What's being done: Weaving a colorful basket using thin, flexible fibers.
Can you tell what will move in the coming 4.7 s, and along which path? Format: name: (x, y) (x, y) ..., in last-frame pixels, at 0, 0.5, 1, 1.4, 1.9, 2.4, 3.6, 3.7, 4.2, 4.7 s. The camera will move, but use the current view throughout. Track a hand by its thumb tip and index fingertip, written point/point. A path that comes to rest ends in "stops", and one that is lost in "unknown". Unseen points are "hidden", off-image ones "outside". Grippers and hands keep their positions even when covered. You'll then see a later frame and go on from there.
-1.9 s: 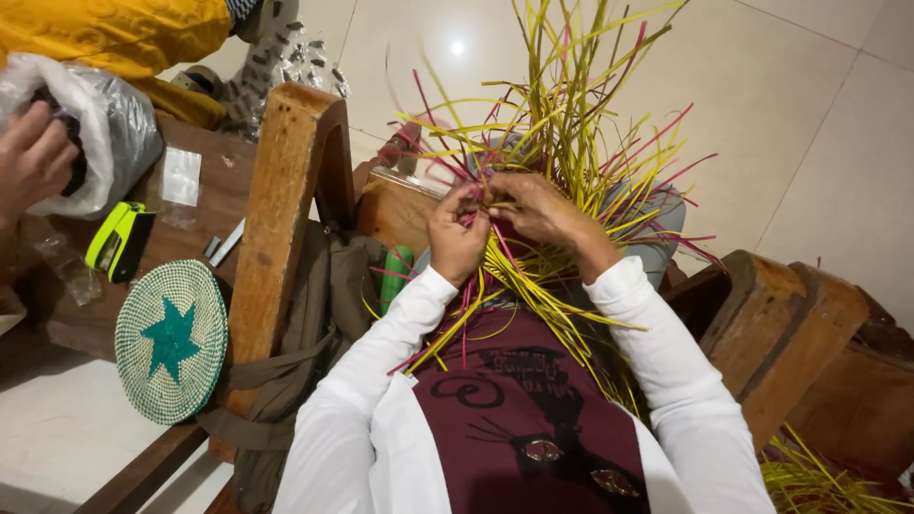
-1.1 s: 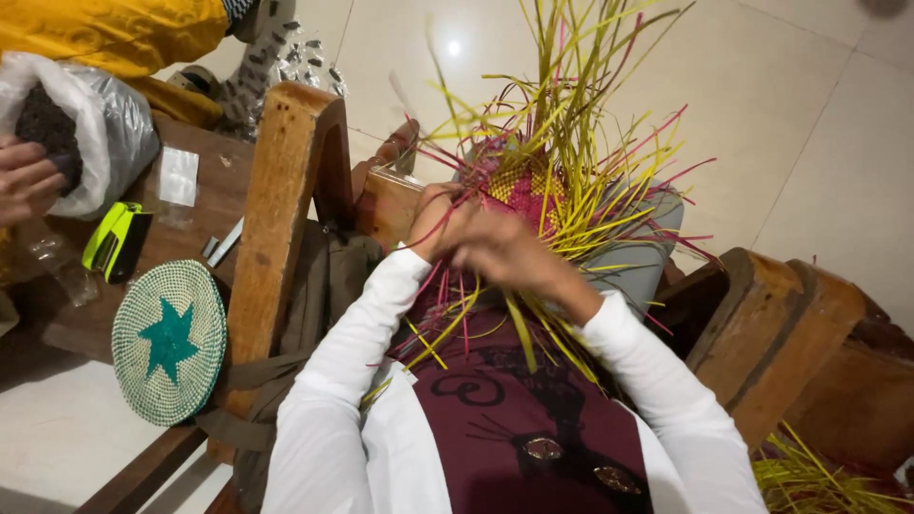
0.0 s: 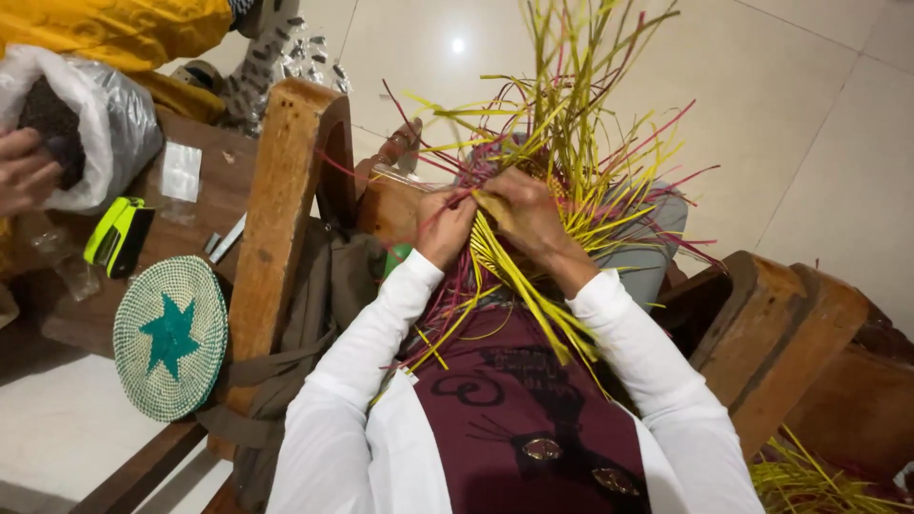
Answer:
left hand: (476, 190)/(475, 200) (464, 198)/(465, 200) (470, 201)/(471, 206) (460, 208)/(461, 200) (477, 204)/(479, 198) (474, 211)/(480, 203) (480, 200)/(470, 202) (471, 199)/(472, 202) (480, 204)/(478, 204) (472, 204)/(469, 199)
right hand: (480, 199)/(482, 196) (487, 212)/(482, 215) (482, 204)/(481, 193) (486, 200)/(484, 195) (476, 207)/(471, 198) (477, 207)/(473, 194) (492, 250)/(493, 255) (491, 240)/(483, 236) (481, 206)/(477, 195) (494, 223)/(492, 224)

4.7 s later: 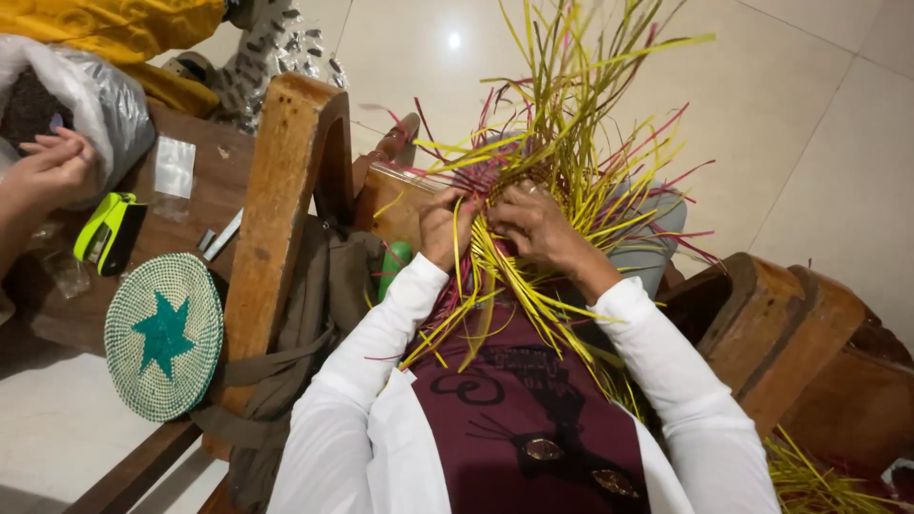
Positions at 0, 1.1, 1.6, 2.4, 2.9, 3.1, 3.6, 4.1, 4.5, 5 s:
partly woven pink and yellow basket: (516, 207) (515, 209) (507, 210) (507, 221) (531, 205) (537, 202) (529, 193) (530, 182) (524, 189) (524, 189)
bundle of yellow fibers: (628, 397) (628, 397) (628, 397) (628, 397) (628, 397) (628, 397) (628, 397) (632, 473) (650, 426) (656, 432)
left hand: (473, 203)/(469, 198) (479, 186)/(477, 213) (466, 173)/(471, 199) (410, 240)/(404, 217) (530, 242)/(530, 190) (533, 242)/(537, 188) (517, 233)/(522, 180) (550, 263)/(562, 220) (613, 346)/(633, 328) (682, 371)/(678, 364)
right hand: (495, 223)/(492, 224) (538, 240)/(530, 237) (476, 233)/(490, 220) (478, 230)/(491, 218) (575, 285)/(542, 259) (648, 314)/(625, 293) (727, 458)/(720, 456) (629, 468)/(656, 463) (677, 424)/(688, 427) (673, 417)/(678, 419)

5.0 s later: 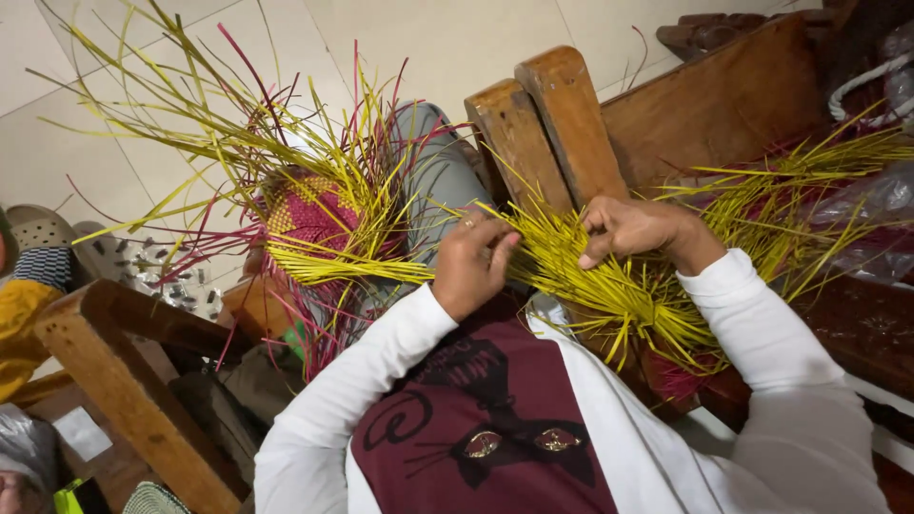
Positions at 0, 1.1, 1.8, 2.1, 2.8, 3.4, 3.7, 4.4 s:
bundle of yellow fibers: (607, 283) (602, 283) (601, 281) (595, 284) (590, 280) (589, 292) (596, 317) (597, 320)
left hand: (514, 236)/(511, 233) (518, 237)/(517, 228) (536, 257)/(528, 237) (514, 248)/(514, 249) (416, 254)/(423, 249) (505, 234)/(501, 238) (503, 249)/(500, 250) (514, 269)/(517, 267)
right hand: (589, 264)/(598, 261) (584, 266)/(593, 260) (580, 270)/(588, 263) (582, 272)/(594, 267) (588, 270)/(583, 263) (561, 248)/(551, 233) (551, 303)/(541, 294) (564, 302)/(548, 293)

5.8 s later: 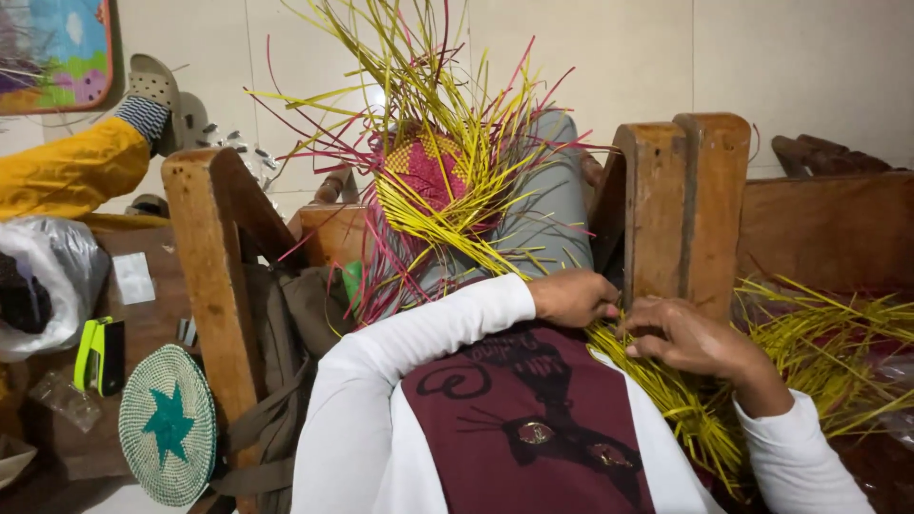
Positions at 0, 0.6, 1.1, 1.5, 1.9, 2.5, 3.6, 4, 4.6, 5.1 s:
bundle of yellow fibers: (671, 393) (660, 379) (601, 345) stops
single yellow fiber strand: (617, 323) (505, 258) (496, 272) (478, 258) (490, 195) (530, 185) (529, 202) (532, 196) (440, 221) (432, 240)
left hand: (609, 312)/(602, 313) (375, 149)/(391, 153) (476, 263)/(484, 261) (469, 275)/(484, 278) (381, 298)/(400, 296) (462, 220)/(465, 207) (515, 243)/(520, 238) (456, 298)/(465, 290) (417, 242)/(413, 225) (430, 254)/(443, 243)
right hand: (637, 351)/(639, 345) (623, 310)/(624, 309) (483, 264)/(472, 252) (505, 242)/(487, 231) (632, 102)/(623, 110) (613, 126)/(600, 139) (552, 145)/(553, 142) (591, 81)/(577, 96) (457, 208)/(461, 200) (440, 224)/(446, 229)

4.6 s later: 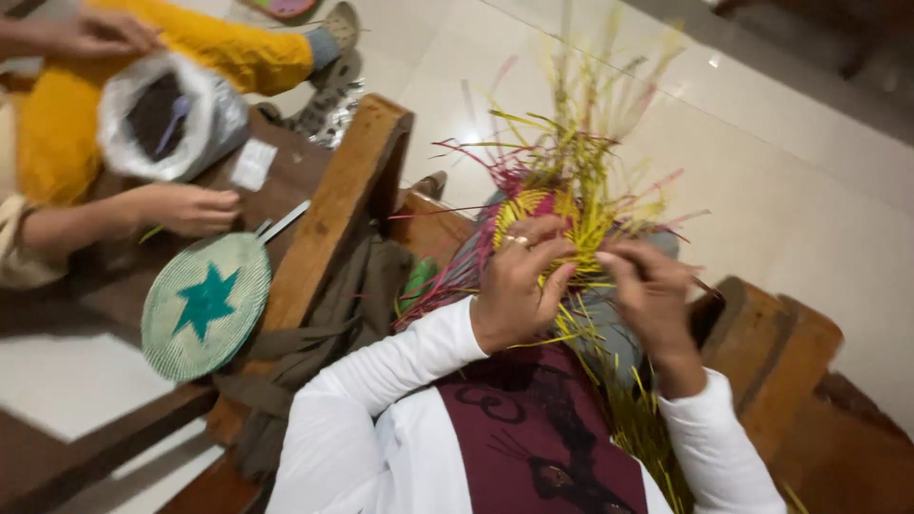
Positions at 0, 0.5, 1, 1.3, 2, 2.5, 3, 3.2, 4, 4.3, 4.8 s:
partly woven pink and yellow basket: (537, 226) (537, 226) (537, 226) (537, 226) (537, 226) (537, 232) (535, 258) (534, 249) stops
single yellow fiber strand: (588, 257) (573, 268) (580, 280) (588, 289) (551, 223) (518, 220) hidden hidden hidden hidden hidden
left hand: (575, 262)/(577, 248) (575, 277)/(586, 275) (567, 280)/(575, 280) (576, 286)/(572, 290) (496, 225)/(495, 223) (512, 210)/(507, 212) (509, 239)/(505, 238) stops
right hand: (597, 255)/(604, 251) (582, 259)/(582, 266) (591, 285)/(589, 278) (614, 295)/(606, 288) (597, 233)/(598, 228) (519, 247)/(515, 231) (523, 265)/(512, 265) (515, 244)/(510, 233) (528, 249)/(519, 247) (519, 266)/(523, 261) (531, 242)/(524, 244)

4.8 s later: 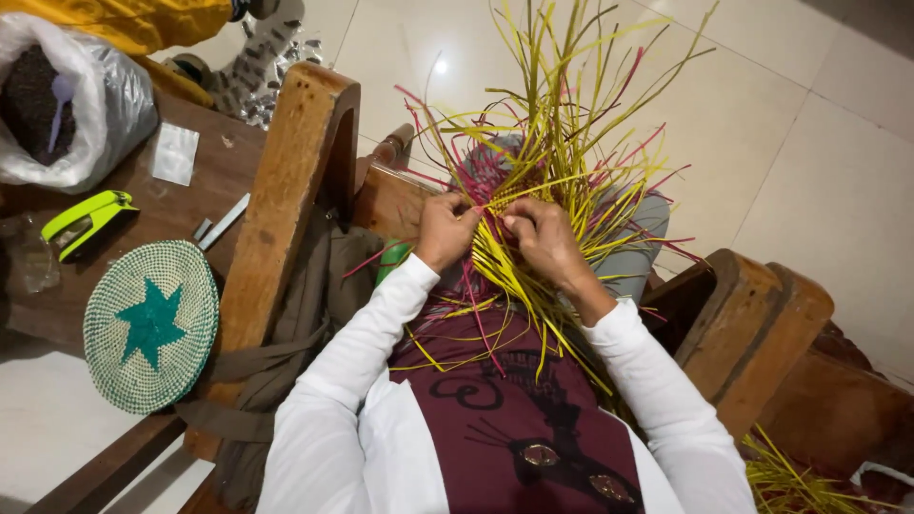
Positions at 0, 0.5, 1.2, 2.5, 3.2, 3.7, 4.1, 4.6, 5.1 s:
left hand: (478, 212)/(477, 213) (483, 227)/(480, 224) (472, 206)/(468, 222) (476, 205)/(475, 216) (470, 198)/(460, 202) (468, 200)/(473, 191) (460, 191)/(458, 202) (469, 199)/(469, 208) (480, 218)/(477, 210)
right hand: (509, 221)/(501, 223) (477, 214)/(468, 214) (490, 235)/(489, 235) (551, 197)/(543, 193) (494, 215)/(487, 215) stops

